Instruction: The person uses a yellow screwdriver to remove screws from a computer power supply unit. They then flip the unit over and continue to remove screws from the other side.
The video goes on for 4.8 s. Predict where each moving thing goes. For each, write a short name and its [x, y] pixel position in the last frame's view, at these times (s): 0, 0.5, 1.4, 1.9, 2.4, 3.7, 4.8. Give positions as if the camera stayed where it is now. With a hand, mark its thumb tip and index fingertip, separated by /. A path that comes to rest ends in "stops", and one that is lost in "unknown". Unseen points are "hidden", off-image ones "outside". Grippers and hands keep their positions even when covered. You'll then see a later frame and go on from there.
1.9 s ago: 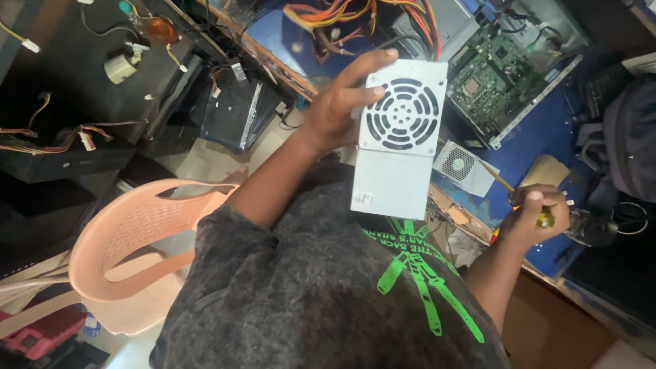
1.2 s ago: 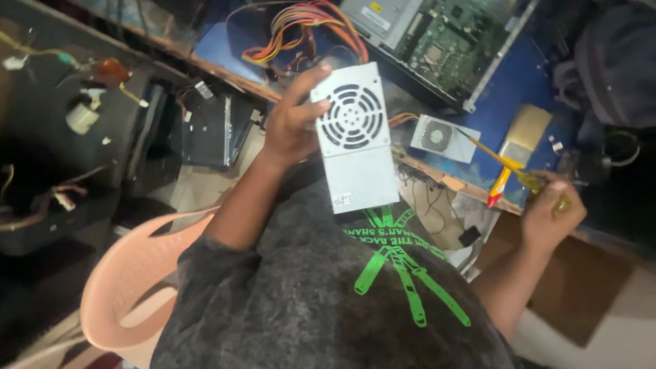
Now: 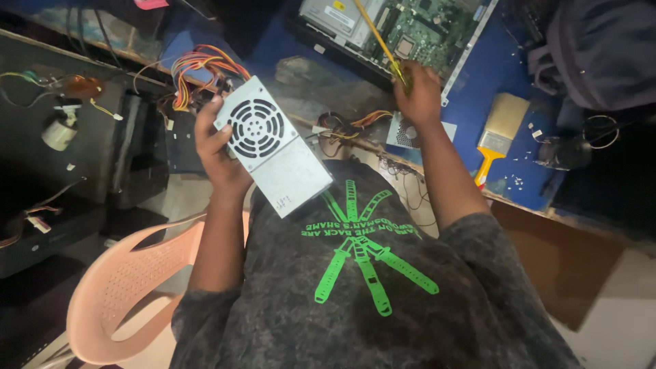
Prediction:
silver power supply with ring-slot fan grille: [273, 146] [328, 151] [370, 170] [389, 170] [392, 167] [451, 144] [445, 142]
silver power supply with honeycomb mesh fan grille: [418, 132] [418, 132] [484, 164] outside outside [654, 84] [654, 84]
left hand: [271, 137]/[229, 130] [329, 139]/[297, 133] [356, 155]/[343, 157] [392, 153]/[369, 159] [381, 152]/[368, 157] [385, 134]/[391, 120] [383, 121]/[398, 84]
right hand: [395, 81]/[402, 64] [430, 93]/[449, 71] [495, 180]/[509, 151] [638, 98]/outside [634, 61]/outside [483, 139]/[478, 129] [442, 116]/[455, 104]

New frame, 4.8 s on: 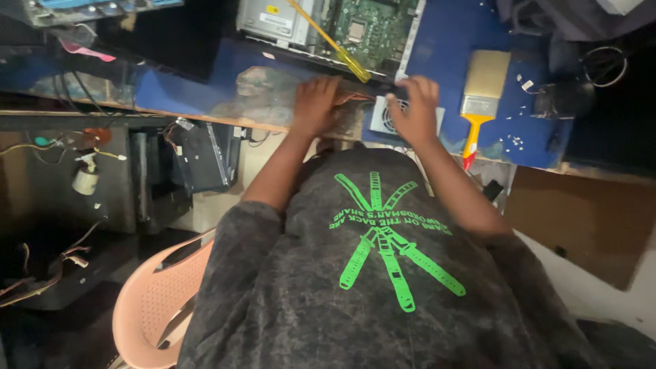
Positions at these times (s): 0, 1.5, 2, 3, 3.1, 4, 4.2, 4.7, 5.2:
silver power supply with ring-slot fan grille: [406, 119] [403, 126] [403, 126] [403, 126] [403, 126] [406, 121] [406, 121] [436, 124] [454, 127]
yellow screwdriver: [334, 45] [455, 122] [456, 111] [454, 108] [453, 107] [444, 104] [443, 99] [445, 109] [448, 118]
left hand: [339, 111]/[341, 71] [420, 124]/[429, 117] [431, 115]/[440, 109] [429, 114]/[433, 105] [428, 113]/[429, 104] [370, 132]/[388, 100] [371, 134]/[387, 102] [426, 119]/[439, 99] [440, 121]/[442, 110]
right hand: [388, 94]/[398, 78] [457, 131]/[472, 116] [465, 118]/[477, 105] [463, 114]/[480, 93] [459, 116]/[476, 95] [493, 85]/[474, 94] [488, 76]/[476, 95] [461, 98]/[471, 121] [466, 110]/[471, 115]

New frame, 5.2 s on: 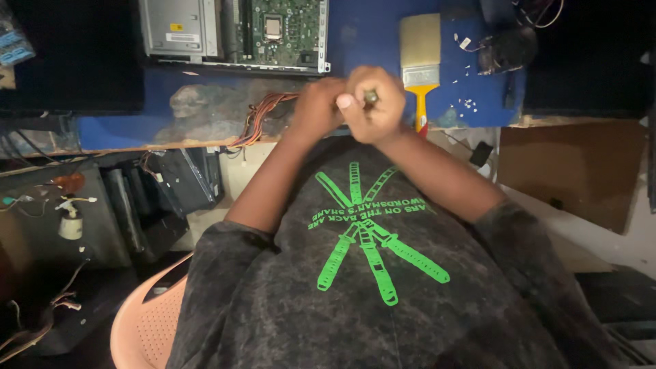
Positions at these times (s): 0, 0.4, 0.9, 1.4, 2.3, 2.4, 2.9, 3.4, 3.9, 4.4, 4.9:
yellow screwdriver: [369, 98] [365, 92] [361, 85] [363, 80] [367, 80] [368, 72] [372, 71] [375, 70] [363, 62] [358, 67] [367, 81]
left hand: [356, 104]/[354, 92] [361, 93]/[365, 83] [362, 91]/[360, 74] [360, 87]/[353, 74] [360, 90]/[361, 77] [361, 87]/[364, 76] [355, 100]/[357, 86] [365, 80]/[361, 68] [359, 74]/[350, 57] [362, 80]/[353, 68] [367, 89]/[357, 83]
right hand: [344, 93]/[359, 96] [373, 58]/[385, 89] [364, 56]/[386, 86] [334, 91]/[367, 57] [361, 55]/[385, 88] [364, 41]/[376, 86] [335, 94]/[353, 107] [353, 81]/[373, 57] [362, 75]/[362, 51] [373, 37]/[355, 48] [395, 69]/[363, 56]

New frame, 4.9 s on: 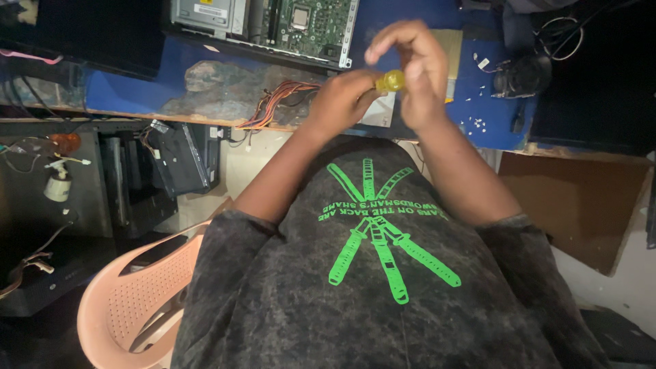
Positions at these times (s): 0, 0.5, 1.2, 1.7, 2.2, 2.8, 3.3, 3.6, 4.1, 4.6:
yellow screwdriver: [383, 85] [350, 96] [341, 114] [321, 112] [306, 120] [335, 101] [359, 116] [360, 120] [353, 126] [350, 131]
left hand: [383, 93]/[373, 86] [368, 104]/[371, 93] [369, 127]/[369, 113] [348, 125]/[346, 111] [334, 129]/[332, 114] [340, 115]/[344, 105] [351, 132]/[359, 115] [352, 133]/[362, 118] [350, 133]/[354, 122] [348, 134]/[345, 117]
right hand: [419, 70]/[387, 55] [389, 83]/[378, 94] [439, 115]/[445, 107] [506, 102]/[507, 100] [535, 117]/[522, 119] [350, 126]/[370, 67] [342, 120]/[344, 90] [340, 123]/[345, 95] [334, 130]/[335, 98] [328, 132]/[324, 117]

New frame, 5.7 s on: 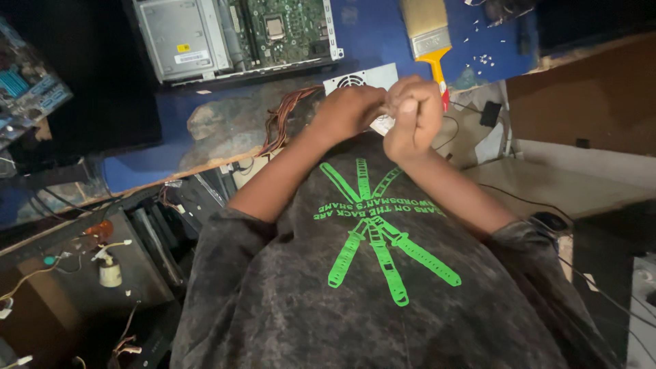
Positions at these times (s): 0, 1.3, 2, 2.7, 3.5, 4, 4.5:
yellow screwdriver: [393, 107] [407, 104] [401, 104] [400, 103] [399, 101] [388, 104] [353, 112]
left hand: [383, 113]/[384, 102] [392, 113]/[395, 103] [385, 113]/[390, 106] [386, 111]/[398, 101] [386, 108]/[384, 97] [385, 109]/[380, 95] [359, 123]/[347, 112]
right hand: [409, 97]/[401, 100] [413, 81]/[426, 112] [415, 87]/[409, 116] [412, 83]/[418, 114] [369, 104]/[405, 90] [379, 119]/[398, 97] [395, 69]/[362, 76]

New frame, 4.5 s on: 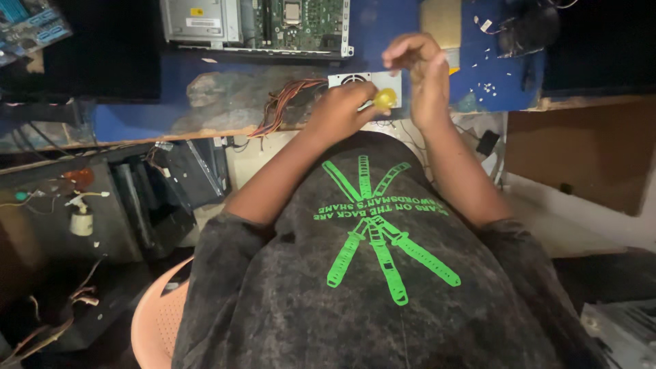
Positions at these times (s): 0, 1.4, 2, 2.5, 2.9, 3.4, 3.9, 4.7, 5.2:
yellow screwdriver: [381, 100] [287, 127] [284, 126] [337, 98] [339, 95] [338, 94] [337, 103] hidden hidden
left hand: [385, 114]/[375, 100] [313, 127]/[304, 121] [311, 127]/[303, 120] [334, 109]/[335, 95] [335, 104]/[334, 94] [335, 103]/[334, 93] [339, 106]/[334, 98] [344, 109]/[345, 96] [329, 105]/[321, 72]
right hand: [444, 60]/[404, 61] [470, 76]/[477, 77] [489, 79]/[492, 76] [342, 117]/[339, 72] [337, 107]/[328, 86] [339, 105]/[327, 86] [339, 115]/[330, 102] [353, 96]/[351, 109] [341, 114]/[352, 123]

